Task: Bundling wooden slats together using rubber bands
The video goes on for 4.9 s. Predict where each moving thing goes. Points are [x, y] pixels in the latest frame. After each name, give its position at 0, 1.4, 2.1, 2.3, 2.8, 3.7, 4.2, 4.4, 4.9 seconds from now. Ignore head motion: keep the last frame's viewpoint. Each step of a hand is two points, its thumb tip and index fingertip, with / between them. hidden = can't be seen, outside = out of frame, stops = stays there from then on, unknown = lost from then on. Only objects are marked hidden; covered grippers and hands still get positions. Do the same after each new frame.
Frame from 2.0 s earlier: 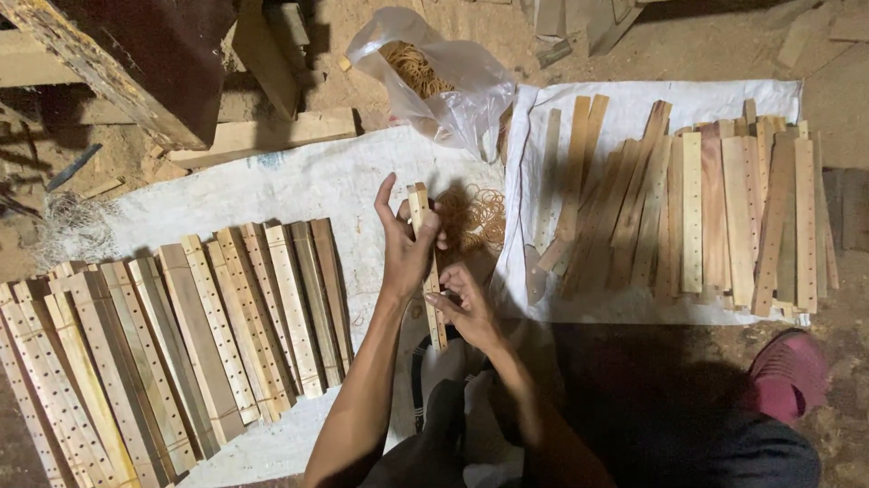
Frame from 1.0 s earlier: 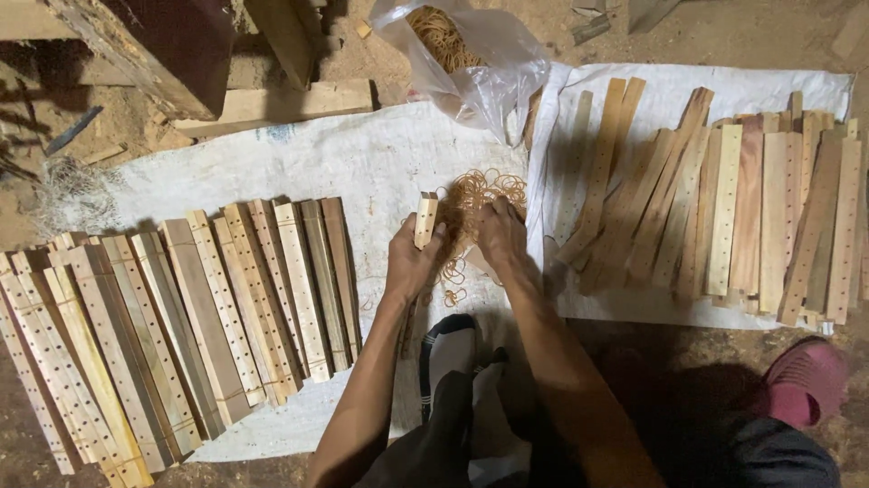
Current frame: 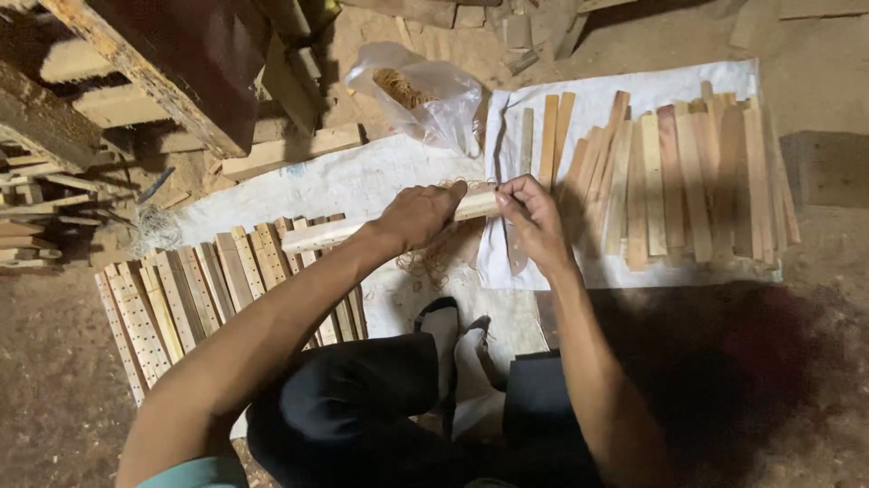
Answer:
bundle of drilled wooden slats: [394, 222] [477, 220] [514, 224] [496, 235] [516, 216] [528, 242] [485, 234] [459, 223] [445, 200]
tan rubber band: [498, 195] [520, 225] [578, 195] [587, 220] hidden hidden hidden hidden hidden
left hand: [453, 223]/[450, 209] [505, 224]/[503, 204] [543, 221]/[540, 197] [542, 231]/[538, 216] [545, 165]/[538, 176] [528, 246]/[538, 215] [505, 241]/[505, 214] [478, 224]/[485, 202] [460, 204]/[460, 169]
right hand: [499, 198]/[498, 197] [511, 253]/[517, 260] [586, 224]/[605, 183] [549, 229]/[586, 187] [503, 302]/[517, 259] [544, 228]/[562, 195] [490, 213]/[497, 190] [492, 203]/[499, 175] [451, 247]/[455, 242]

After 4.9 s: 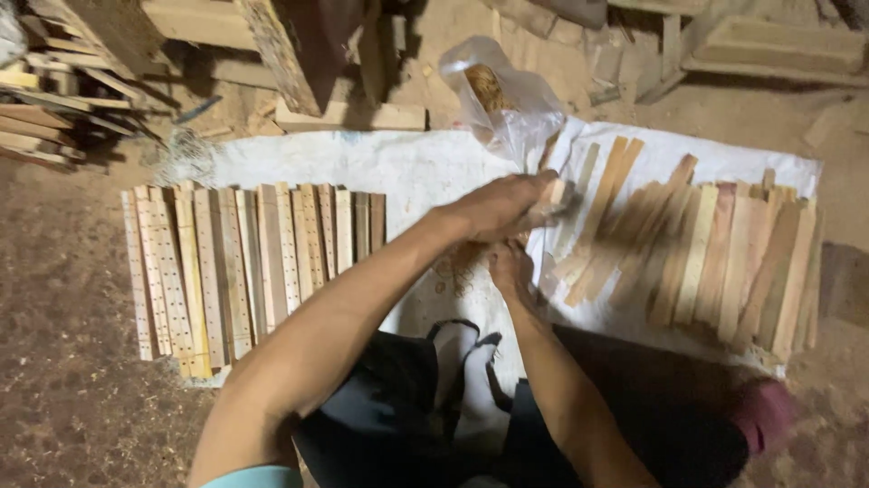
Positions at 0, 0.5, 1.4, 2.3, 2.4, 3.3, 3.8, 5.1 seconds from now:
bundle of drilled wooden slats: [530, 214] [526, 214] [528, 231] [498, 208] [508, 206] [563, 218] [579, 232] [542, 237]
tan rubber band: hidden hidden [575, 228] [586, 239] [587, 240] [613, 226] [608, 225] hidden
left hand: [548, 223]/[552, 188] [537, 227]/[545, 177] [535, 251]/[545, 210] [550, 223]/[554, 215] [555, 222]/[557, 210] [602, 222]/[593, 190] [580, 236]/[586, 211] [463, 275]/[459, 257]
right hand: [490, 256]/[496, 252] [504, 259]/[504, 259] [582, 231]/[579, 230] [581, 253]/[581, 254] [579, 266]/[579, 264] [636, 245]/[664, 206] [590, 228]/[613, 202] [634, 210]/[622, 201]

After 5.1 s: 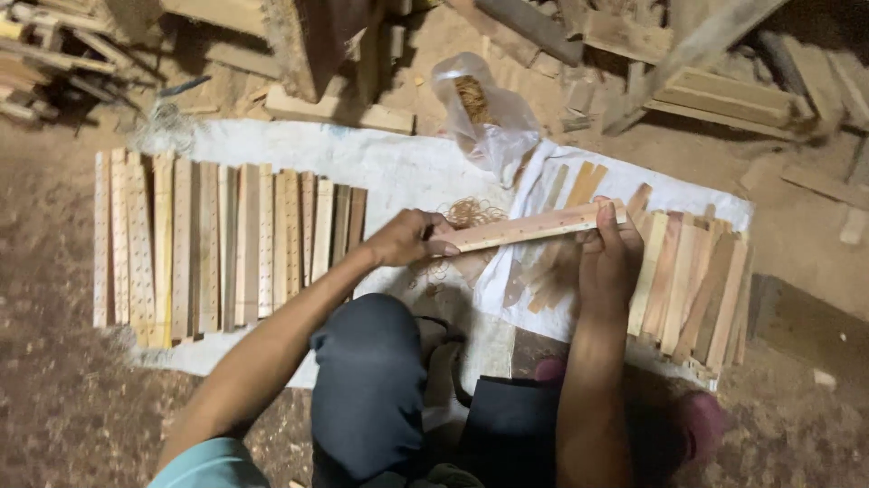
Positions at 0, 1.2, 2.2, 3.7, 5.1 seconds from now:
bundle of drilled wooden slats: [527, 229] [291, 249] [297, 244] [311, 251] [311, 251]
left hand: [453, 256]/[450, 241] [284, 301]/[267, 296] [309, 269]/[291, 256] [531, 328]/[530, 321] [546, 308]/[540, 308]
right hand: [612, 206]/[601, 199] [286, 265]/[299, 234] [322, 261]/[327, 240] [543, 302]/[566, 302] [573, 288]/[605, 285]

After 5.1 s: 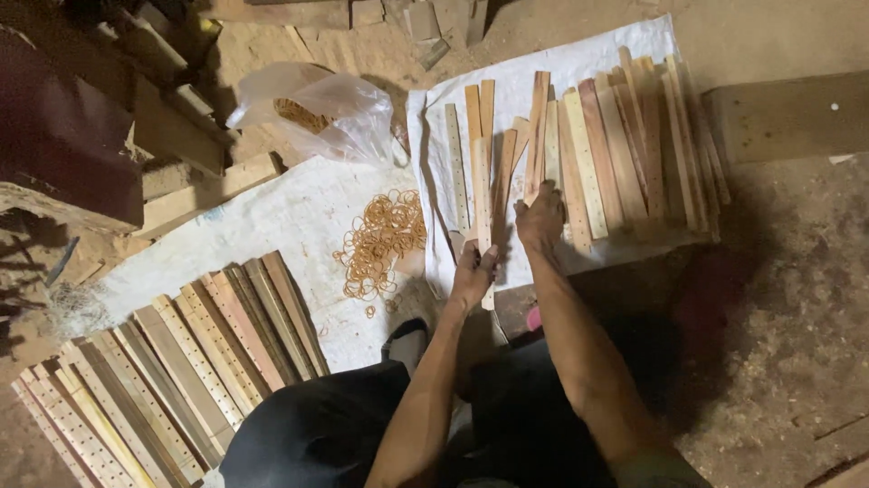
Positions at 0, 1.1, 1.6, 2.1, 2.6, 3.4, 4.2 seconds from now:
stack of drilled wooden slats: [483, 224] [467, 220] [459, 226] [483, 236] [544, 300] [537, 292] [496, 308]
single drilled wooden slat: [536, 142] [516, 214] [528, 225] [530, 353] [556, 285] [545, 286] [502, 308]
left hand: [493, 249]/[491, 250] [483, 252]/[473, 247] [463, 260]/[458, 250] [486, 276]/[478, 256] [556, 343]/[541, 310] [547, 327]/[525, 308] [507, 302]/[503, 292]
right hand: [520, 204]/[550, 182] [519, 319]/[526, 272] [572, 318]/[567, 290] [584, 288]/[601, 264] [602, 226]/[614, 217] [562, 225]/[599, 198] [498, 264]/[511, 220]

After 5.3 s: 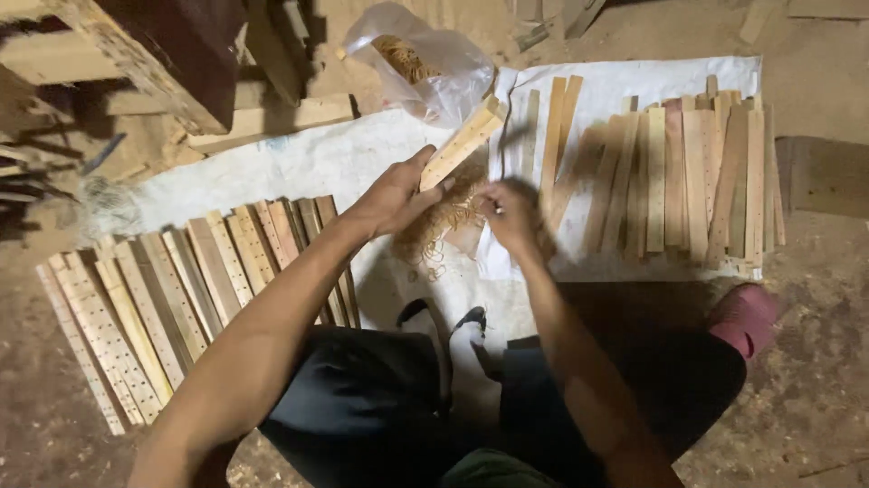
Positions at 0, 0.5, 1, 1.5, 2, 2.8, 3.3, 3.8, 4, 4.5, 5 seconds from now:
stack of drilled wooden slats: [437, 169] [415, 145] [417, 165] [447, 177] [464, 132] [465, 99] [441, 129] [464, 130] [452, 139] [401, 89] [486, 139]
tan rubber band: hidden hidden [482, 195] [523, 141] [529, 75] [493, 36] [479, 83] [469, 77] [412, 60] [264, 66] hidden
left hand: [455, 190]/[441, 179] [414, 174]/[416, 150] [421, 191]/[416, 176] [436, 196]/[436, 171] [482, 151]/[490, 116] [473, 129]/[461, 113] [447, 154]/[435, 140] [483, 166]/[458, 113] [473, 155]/[464, 137] [372, 77]/[383, 113] [499, 173]/[489, 126]
right hand: [484, 198]/[483, 187] [467, 218]/[470, 212] [477, 194]/[476, 192] [524, 130]/[529, 128] [530, 152]/[558, 159] [479, 80]/[508, 10] [456, 124]/[444, 66] [452, 135]/[455, 100] [453, 146]/[450, 79] [503, 138]/[504, 81] [478, 145]/[479, 88]

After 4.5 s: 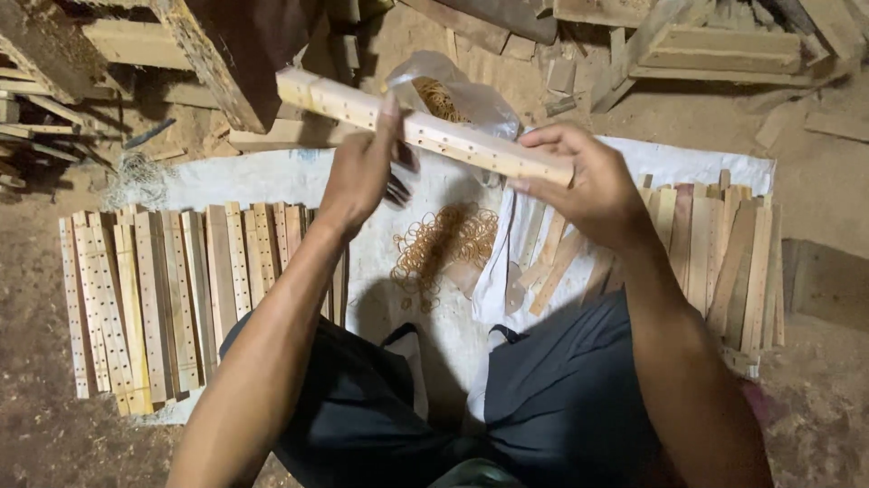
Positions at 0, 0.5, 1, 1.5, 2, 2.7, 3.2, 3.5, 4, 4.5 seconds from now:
stack of drilled wooden slats: [425, 131] [494, 187] [494, 198] [484, 188] [466, 172] [460, 168] [482, 178] stops
tan rubber band: hidden hidden hidden hidden hidden hidden [516, 140] [510, 166] [531, 149] [516, 163]
left hand: [401, 117]/[404, 151] [501, 220]/[497, 177] [515, 229]/[503, 211] [504, 201]/[508, 175] [484, 189]/[489, 163] [479, 182]/[481, 161] [495, 208]/[495, 167] [492, 211]/[490, 173] [498, 200]/[489, 180] [501, 207]/[491, 181]
right hand: [509, 188]/[516, 139] [486, 190]/[494, 141] [491, 199]/[499, 149] [549, 133]/[548, 93] [484, 223]/[484, 201] [474, 231]/[483, 239] [516, 135]/[517, 139] [519, 177]/[524, 173] [554, 145]/[551, 149] [529, 156]/[533, 164]

